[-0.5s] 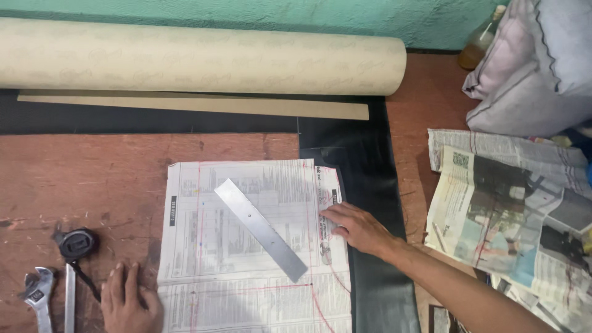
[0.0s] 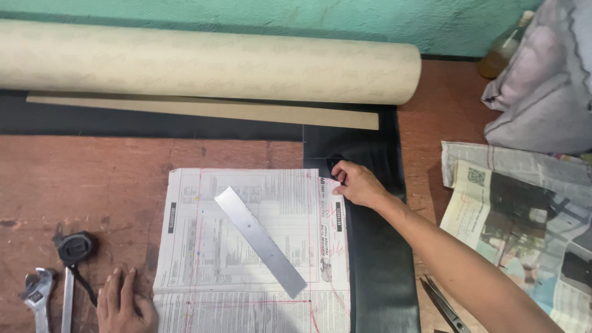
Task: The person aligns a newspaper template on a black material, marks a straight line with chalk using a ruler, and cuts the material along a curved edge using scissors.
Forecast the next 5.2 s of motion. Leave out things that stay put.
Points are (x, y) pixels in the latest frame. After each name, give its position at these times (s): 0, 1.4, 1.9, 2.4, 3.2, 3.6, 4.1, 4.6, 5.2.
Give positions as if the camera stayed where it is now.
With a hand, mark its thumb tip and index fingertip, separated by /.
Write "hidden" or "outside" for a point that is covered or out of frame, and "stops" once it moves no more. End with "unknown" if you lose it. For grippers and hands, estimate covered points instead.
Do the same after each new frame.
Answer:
newspaper template with red lines: (252, 273) (252, 273) (252, 273) (252, 273) (252, 273) (252, 273) (252, 273) (255, 325) outside
steel ruler: (261, 242) (261, 242) (261, 242) (261, 242) (261, 238) (263, 248) outside outside outside
small newspaper strip: (334, 217) (336, 261) (485, 92) (477, 98) (463, 91) stops
right hand: (334, 192)/(336, 174) (336, 242)/(334, 228) (507, 79)/(509, 78) (492, 116)/(489, 104) (279, 284)/(293, 264) (290, 289)/(292, 280) outside outside outside/(304, 316)

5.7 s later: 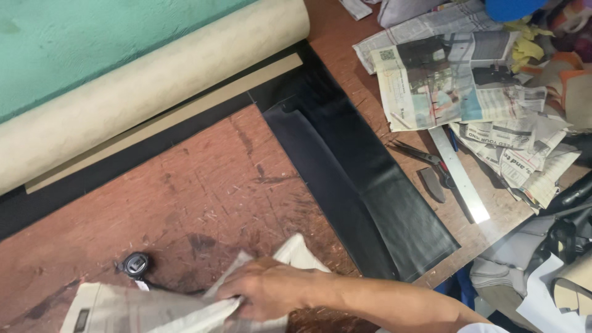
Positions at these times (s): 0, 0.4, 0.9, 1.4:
newspaper template with red lines: (190, 310) (302, 264) (379, 136) (451, 42)
left hand: (199, 303)/(169, 272) (285, 258)/(262, 233) (414, 199)/(406, 179) (376, 231)/(342, 222)
right hand: (241, 312)/(220, 301) (319, 274)/(294, 257) (417, 76)/(402, 51) (506, 54)/(504, 35)

